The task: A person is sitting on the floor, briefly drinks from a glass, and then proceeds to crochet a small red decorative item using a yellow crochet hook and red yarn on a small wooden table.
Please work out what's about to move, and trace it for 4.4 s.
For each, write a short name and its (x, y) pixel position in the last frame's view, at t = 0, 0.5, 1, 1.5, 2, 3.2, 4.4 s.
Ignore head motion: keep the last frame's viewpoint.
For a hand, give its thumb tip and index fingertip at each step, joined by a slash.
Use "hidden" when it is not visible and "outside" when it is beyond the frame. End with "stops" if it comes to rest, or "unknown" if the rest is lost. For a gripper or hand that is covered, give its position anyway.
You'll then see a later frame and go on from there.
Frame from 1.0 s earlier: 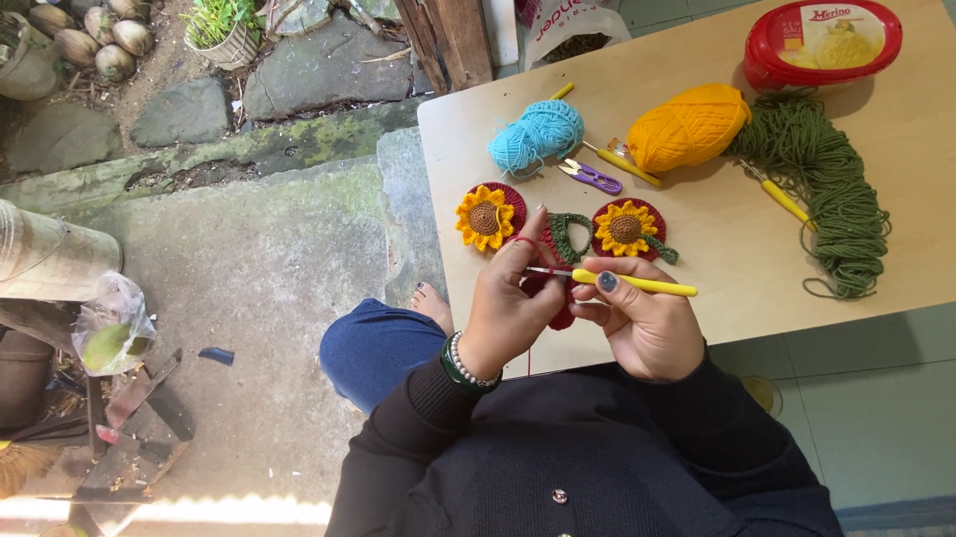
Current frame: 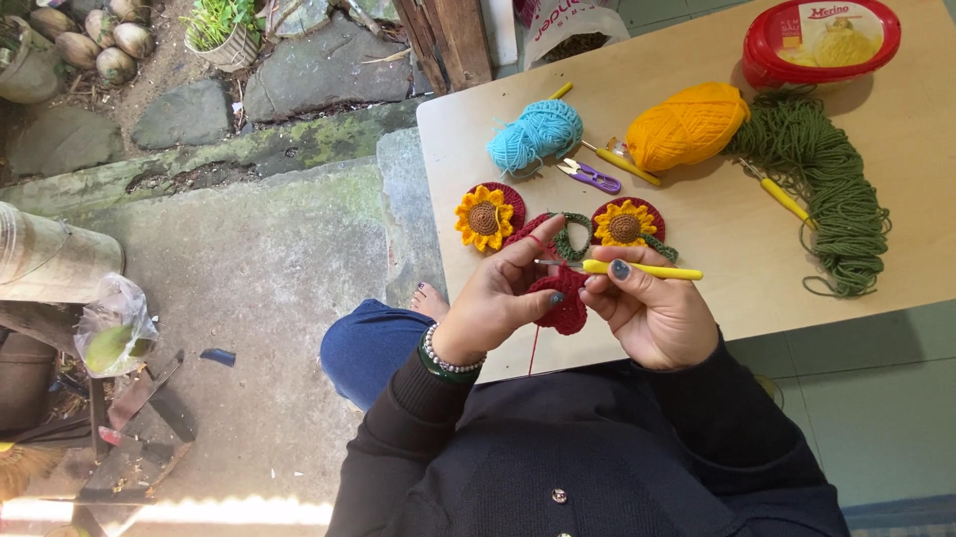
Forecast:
yellow-handled crochet hook: (627, 270) (626, 299) (639, 271) (665, 238) (651, 234) (636, 268) (696, 284)
small red crochet piece: (562, 298) (563, 294) (562, 283) (573, 239) (560, 234) (565, 275) (565, 289)
left hand: (566, 306)/(560, 225) (566, 289)/(574, 234) (563, 269)/(567, 249) (579, 229)/(563, 196) (572, 232)/(538, 166) (579, 272)/(575, 208) (574, 289)/(571, 278)
right hand: (616, 267)/(599, 249) (595, 288)/(594, 265) (626, 267)/(617, 248) (650, 231)/(645, 209) (645, 228)/(633, 205) (618, 260)/(607, 239) (655, 279)/(636, 278)

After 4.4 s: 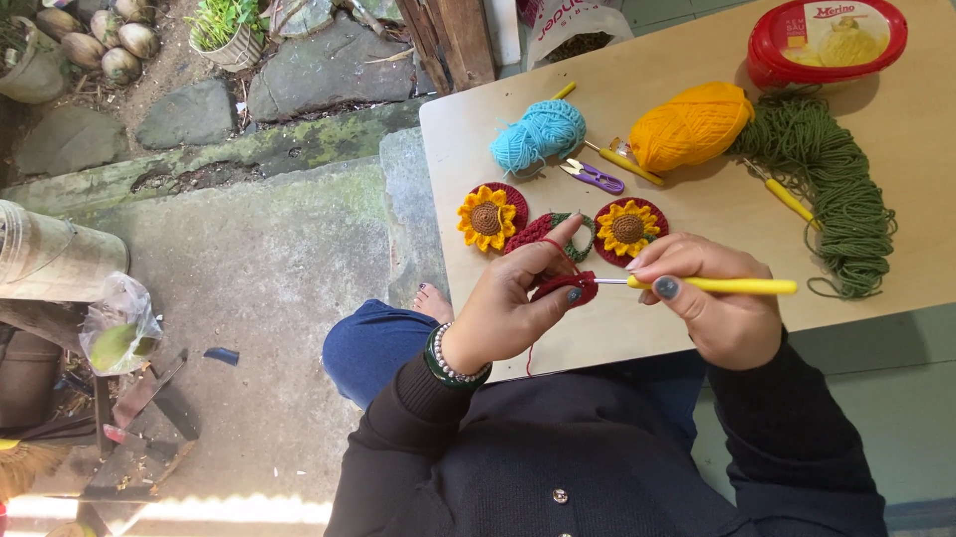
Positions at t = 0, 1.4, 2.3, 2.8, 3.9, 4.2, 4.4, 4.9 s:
yellow-handled crochet hook: (699, 285) (648, 292) (626, 267) (620, 265) (665, 304) (664, 281) (625, 278) (629, 280)
small red crochet piece: (568, 289) (588, 300) (567, 283) (554, 285) (544, 302) (545, 292) (549, 278) (546, 278)
left hand: (577, 290)/(573, 279) (589, 290)/(604, 237) (578, 288)/(552, 220) (563, 276)/(528, 203) (553, 294)/(550, 222) (562, 290)/(564, 240) (564, 269)/(568, 256) (569, 279)/(533, 207)
right hand: (658, 280)/(639, 279) (648, 287)/(629, 277) (629, 255)/(610, 251) (621, 253)/(602, 247) (640, 310)/(629, 301) (651, 284)/(631, 280) (626, 275)/(609, 264) (615, 275)/(603, 263)

